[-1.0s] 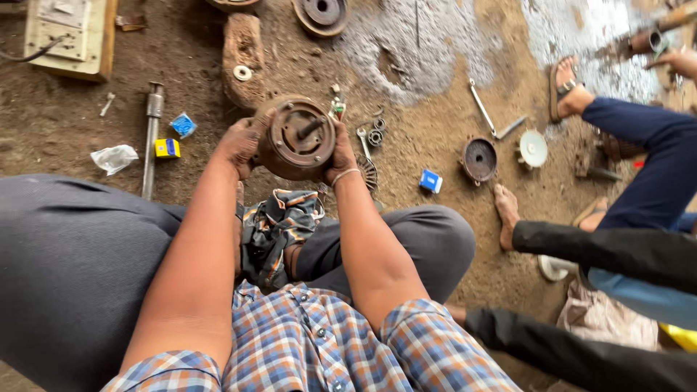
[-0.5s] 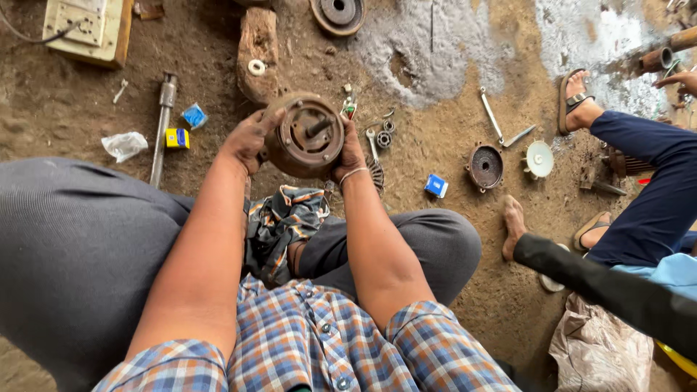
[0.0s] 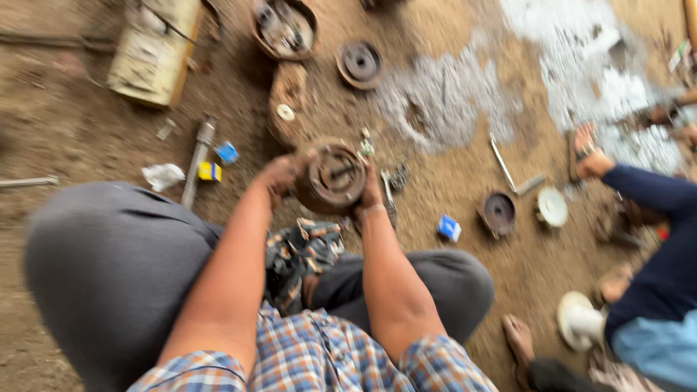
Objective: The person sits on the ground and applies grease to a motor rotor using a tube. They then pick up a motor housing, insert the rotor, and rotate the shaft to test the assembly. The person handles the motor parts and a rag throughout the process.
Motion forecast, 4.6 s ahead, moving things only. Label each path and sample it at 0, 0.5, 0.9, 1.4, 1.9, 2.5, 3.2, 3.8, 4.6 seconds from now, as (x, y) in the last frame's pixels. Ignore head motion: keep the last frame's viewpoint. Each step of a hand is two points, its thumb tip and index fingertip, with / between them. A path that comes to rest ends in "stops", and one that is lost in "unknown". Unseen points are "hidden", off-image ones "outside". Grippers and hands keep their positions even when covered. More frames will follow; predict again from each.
left hand: (313, 154)/(315, 162) (309, 146)/(304, 151) (306, 149)/(303, 150) (311, 147)/(305, 152) (314, 147)/(319, 163) (313, 149)/(313, 157) (296, 151)/(298, 153) (310, 153)/(305, 157) (309, 156)/(311, 168)

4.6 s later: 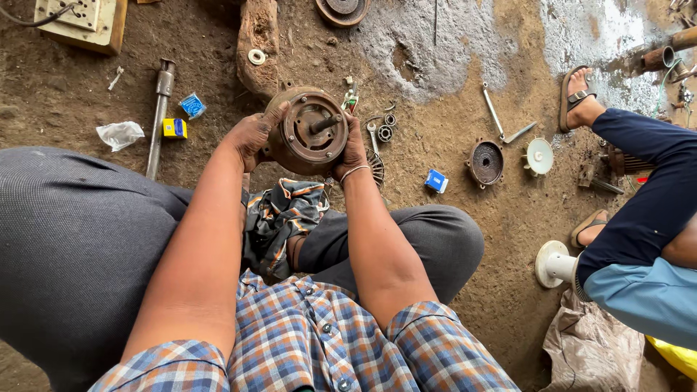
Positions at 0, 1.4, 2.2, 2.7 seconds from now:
motor rotor with rusty round end cover: (307, 131) (301, 128) (323, 135) (299, 134)
left hand: (284, 105)/(288, 120) (277, 99)/(275, 107) (322, 119)/(299, 110) (330, 130)/(297, 117)
right hand: (347, 111)/(323, 111) (341, 108)/(322, 109) (363, 112)/(337, 113) (331, 137)/(323, 146)

